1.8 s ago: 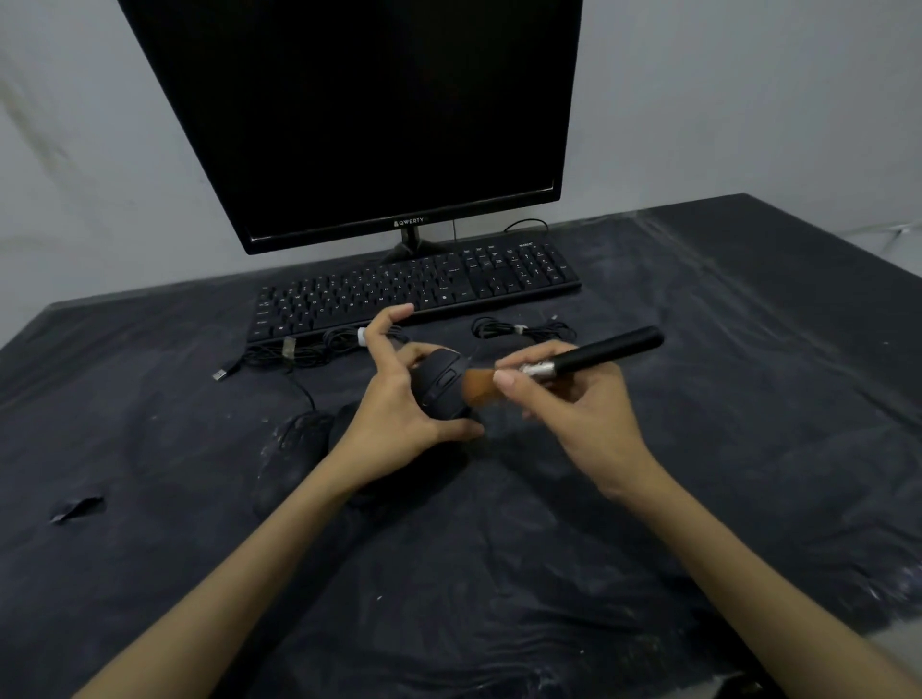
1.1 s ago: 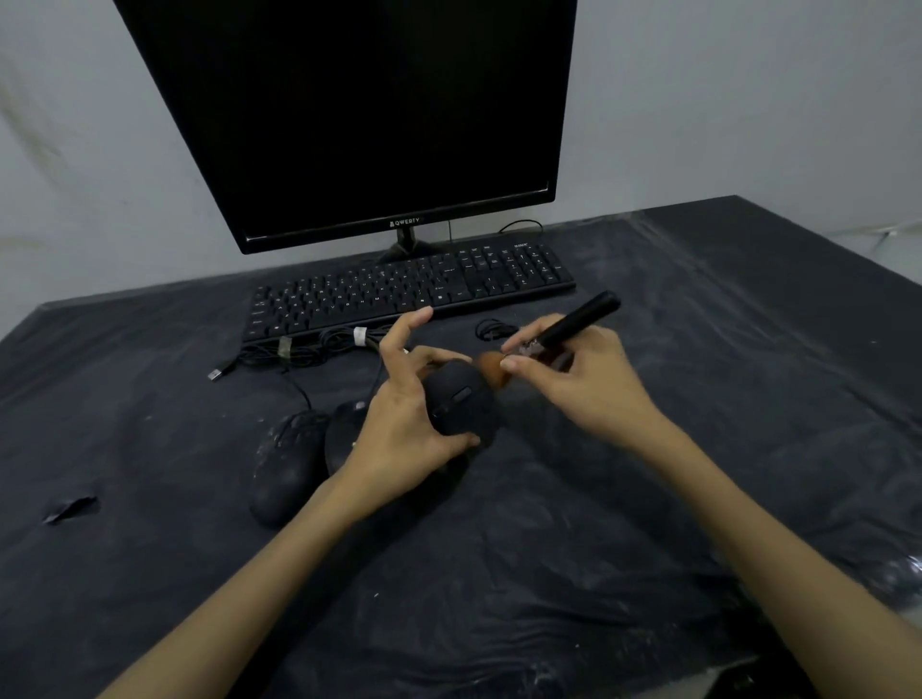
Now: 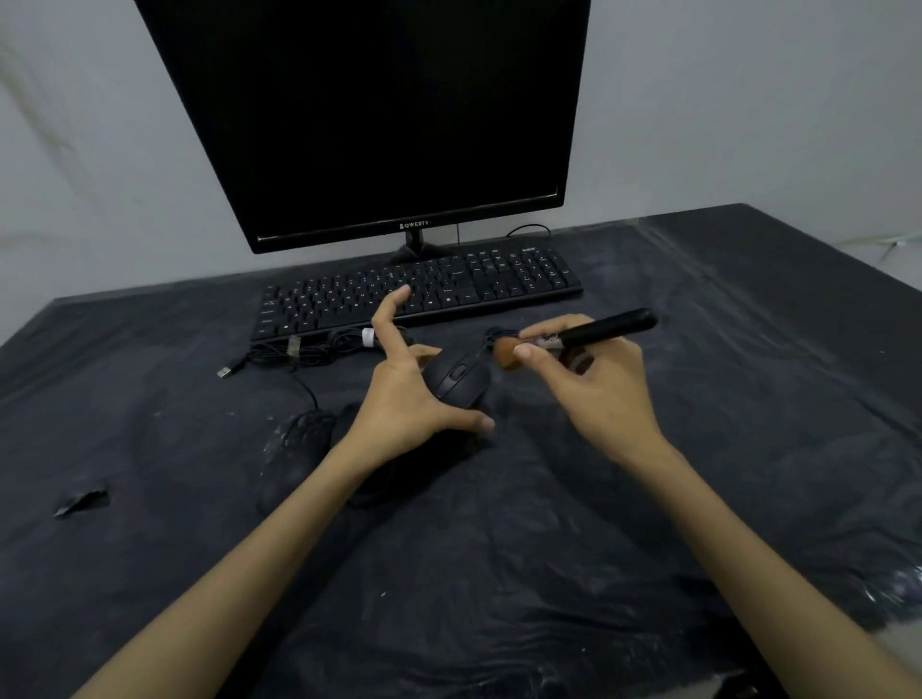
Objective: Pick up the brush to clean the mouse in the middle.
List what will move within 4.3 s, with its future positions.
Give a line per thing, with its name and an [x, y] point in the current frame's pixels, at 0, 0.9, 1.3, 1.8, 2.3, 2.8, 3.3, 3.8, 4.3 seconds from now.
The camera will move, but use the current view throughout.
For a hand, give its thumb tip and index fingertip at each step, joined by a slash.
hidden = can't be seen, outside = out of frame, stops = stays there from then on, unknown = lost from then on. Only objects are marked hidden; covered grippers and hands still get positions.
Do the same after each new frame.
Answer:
makeup brush with black handle and orange bristles: [572, 337] [574, 334] [527, 343] [556, 346] [564, 327] [535, 363] [538, 393] [528, 413] [579, 360]
plain black wired mouse: [457, 380] [449, 371] [451, 385] [448, 382] [436, 370] [438, 368] [435, 370] [429, 368] [436, 380]
left hand: [493, 423]/[414, 290] [469, 414]/[419, 292] [439, 400]/[414, 303] [429, 399]/[406, 302] [435, 362]/[382, 316] [456, 342]/[383, 315] [451, 338]/[379, 316] [437, 334]/[369, 320] [450, 349]/[375, 321]
right hand: [520, 347]/[523, 338] [521, 345]/[524, 348] [472, 359]/[474, 357] [517, 358]/[522, 360] [501, 338]/[501, 327] [479, 371]/[477, 356] [482, 410]/[477, 397] [481, 435]/[475, 427] [530, 360]/[531, 353]

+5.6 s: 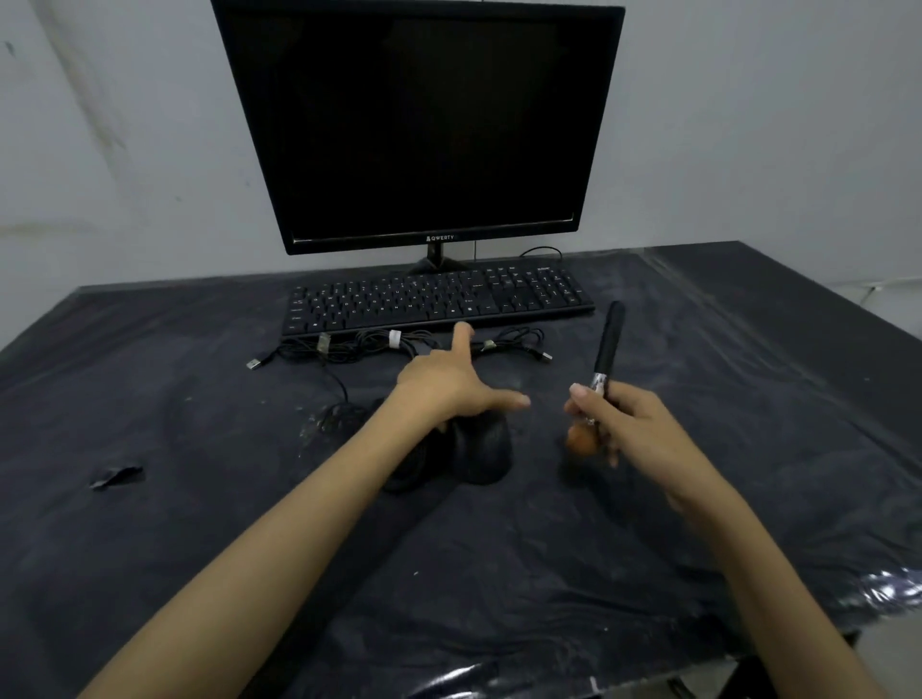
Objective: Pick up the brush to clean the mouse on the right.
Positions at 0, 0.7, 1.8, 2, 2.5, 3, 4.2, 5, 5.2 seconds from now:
makeup brush with black handle and orange bristles: [601, 376] [388, 338] [421, 296] [444, 340] [469, 332] [464, 298] [469, 315] [419, 316] [474, 330]
plain black wired mouse: [481, 442] [474, 443] [503, 412] [506, 410] [506, 414] [506, 412] [504, 412] [511, 404] [511, 403]
left hand: [525, 399]/[467, 334] [399, 332]/[408, 328] [427, 296]/[436, 284] [449, 341]/[463, 332] [467, 339]/[482, 332] [465, 306]/[482, 297] [467, 316]/[485, 312] [415, 316]/[430, 306] [470, 339]/[489, 330]
right hand: [572, 382]/[566, 407] [458, 406]/[481, 372] [474, 443]/[518, 391] [473, 446]/[516, 393] [473, 447]/[516, 395] [476, 449]/[528, 375] [476, 451]/[547, 360] [497, 410]/[565, 356] [496, 411]/[562, 358]

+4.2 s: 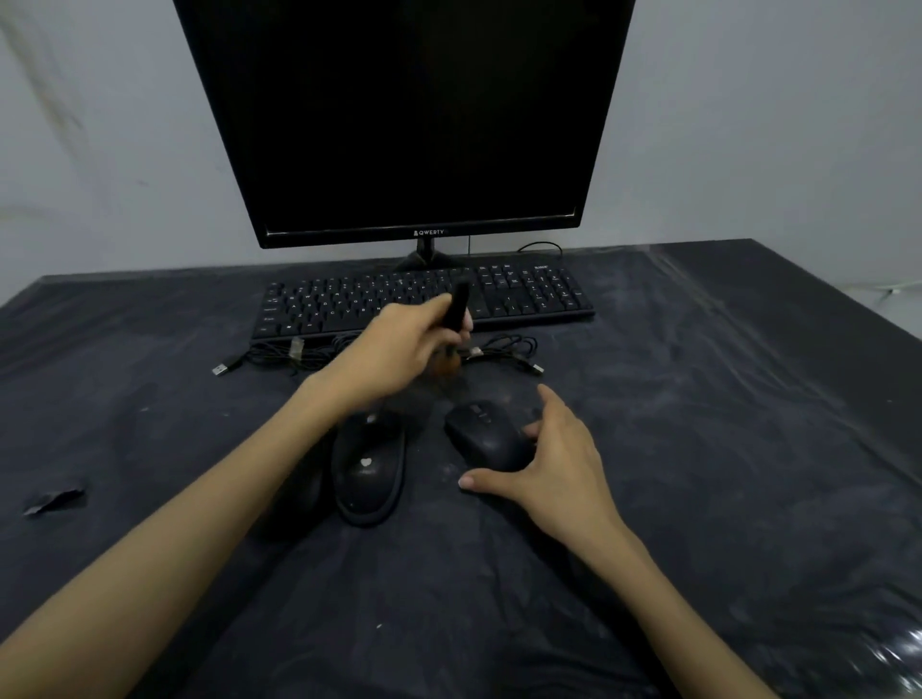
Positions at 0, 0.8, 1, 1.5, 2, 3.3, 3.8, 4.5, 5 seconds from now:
makeup brush with black handle and orange bristles: [452, 326] [395, 328] [454, 350] [459, 363] [431, 343] [584, 374] [599, 363] [549, 361] [546, 359]
plain black wired mouse: [488, 435] [496, 427] [497, 425] [519, 425] [516, 426] [495, 441] [495, 436] [497, 430] [499, 439]
left hand: [450, 327]/[470, 323] [391, 327]/[407, 316] [448, 360]/[470, 351] [449, 359]/[469, 350] [427, 346]/[446, 336] [577, 380]/[587, 345] [460, 456]/[499, 371] [484, 465]/[490, 402] [480, 473]/[492, 404]
right hand: [454, 481]/[539, 377] [479, 437]/[559, 372] [477, 438]/[555, 374] [513, 419]/[545, 388] [512, 417]/[538, 391] [538, 403]/[544, 412] [545, 385]/[545, 380] [496, 381]/[504, 369] [488, 381]/[496, 367]

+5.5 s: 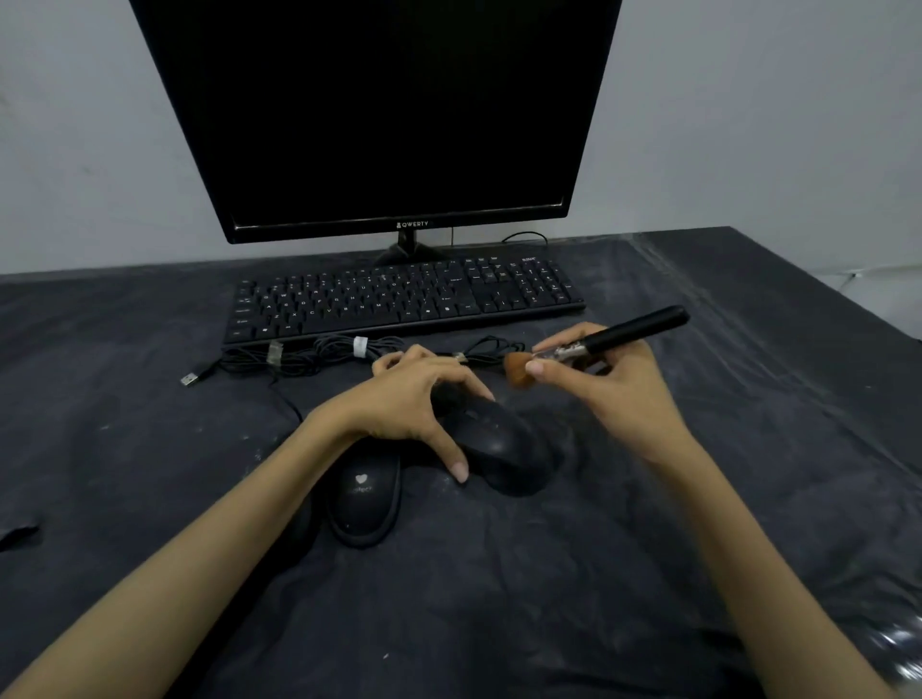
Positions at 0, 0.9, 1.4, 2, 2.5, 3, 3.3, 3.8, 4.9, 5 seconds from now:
makeup brush with black handle and orange bristles: [594, 343] [508, 371] [510, 340] [604, 411] [611, 399] [547, 381] [546, 379] [599, 368] [567, 422] [601, 412]
plain black wired mouse: [497, 444] [500, 472] [497, 471] [501, 473] [502, 473] [502, 474] [500, 473] [501, 474] [484, 430] [490, 435]
left hand: [472, 479]/[497, 403] [507, 468]/[414, 314] [509, 472]/[414, 306] [510, 470]/[419, 310] [510, 471]/[423, 312] [509, 473]/[424, 316] [509, 470]/[423, 314] [497, 501]/[473, 304] [463, 462]/[494, 314] [467, 463]/[497, 318]
right hand: [528, 363]/[536, 353] [472, 416]/[474, 415] [475, 374]/[484, 373] [562, 450]/[568, 453] [569, 439]/[572, 441] [512, 413]/[513, 413] [514, 411]/[517, 412] [560, 388]/[564, 387] [513, 440]/[522, 436] [558, 435]/[566, 435]

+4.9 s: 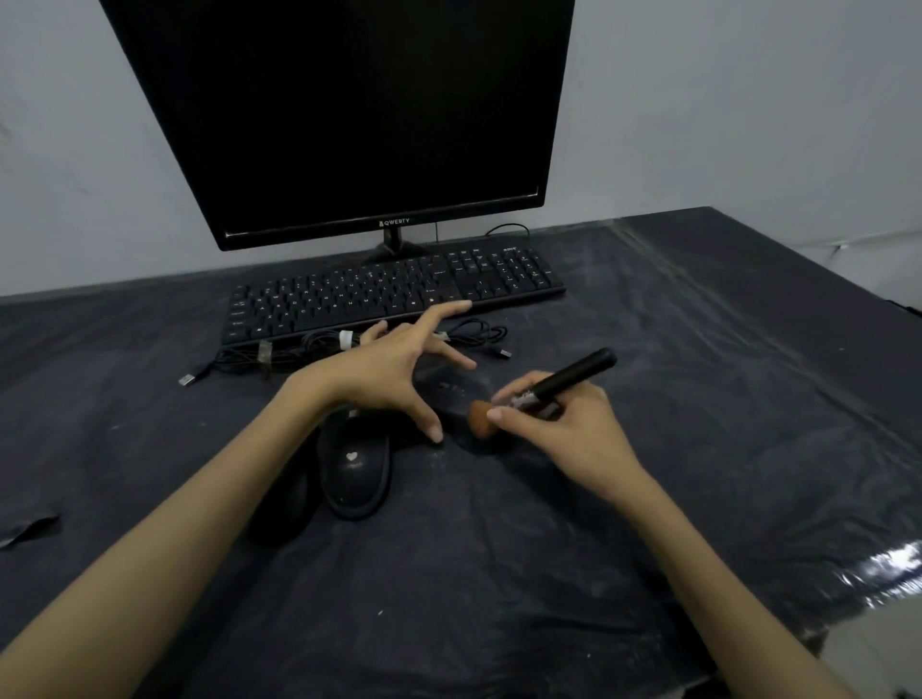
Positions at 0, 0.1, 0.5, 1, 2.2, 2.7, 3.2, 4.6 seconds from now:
makeup brush with black handle and orange bristles: [542, 392] [576, 383] [642, 339] [595, 350] [600, 396] [603, 394] [601, 384] [626, 391]
plain black wired mouse: [464, 405] [471, 409] [481, 410] [482, 397] [482, 391] [479, 389] [478, 391] [485, 408]
left hand: [448, 438]/[471, 299] [452, 438]/[474, 302] [471, 419]/[484, 310] [477, 411]/[483, 338] [466, 401]/[471, 344] [468, 407]/[470, 346] [465, 411]/[468, 345] [463, 424]/[473, 347]
right hand: [493, 413]/[500, 408] [537, 407]/[544, 406] [578, 343]/[584, 345] [537, 362]/[548, 360] [561, 392]/[574, 403] [547, 389]/[558, 397] [549, 391]/[555, 388] [568, 401]/[581, 402]

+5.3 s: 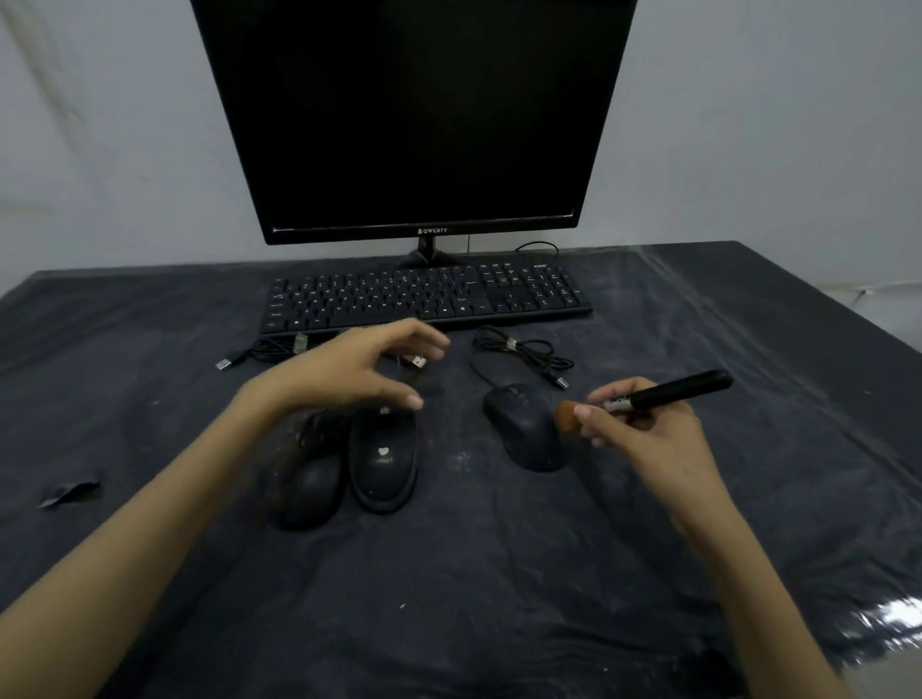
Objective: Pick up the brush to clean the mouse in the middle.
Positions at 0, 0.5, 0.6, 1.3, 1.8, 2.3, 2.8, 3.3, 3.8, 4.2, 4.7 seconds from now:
makeup brush with black handle and orange bristles: [640, 399] [540, 367] [510, 354] [542, 337] [480, 357] [511, 346] [484, 338] [472, 398] [469, 399] [471, 381] [461, 432]
left hand: [424, 409]/[448, 344] [358, 513]/[374, 369] [365, 523]/[380, 362] [397, 528]/[377, 370] [399, 529]/[360, 372] [398, 529]/[370, 377] [395, 531]/[364, 390] [391, 528]/[353, 385] [389, 519]/[356, 385] stops
right hand: [577, 407]/[591, 402] [483, 394]/[495, 393] [459, 388]/[472, 375] [491, 351]/[492, 345] [443, 373]/[444, 363] [463, 359]/[466, 352] [428, 366]/[431, 359] [425, 414]/[423, 397] [422, 423]/[421, 409] [422, 402]/[423, 391] [416, 468]/[414, 457]

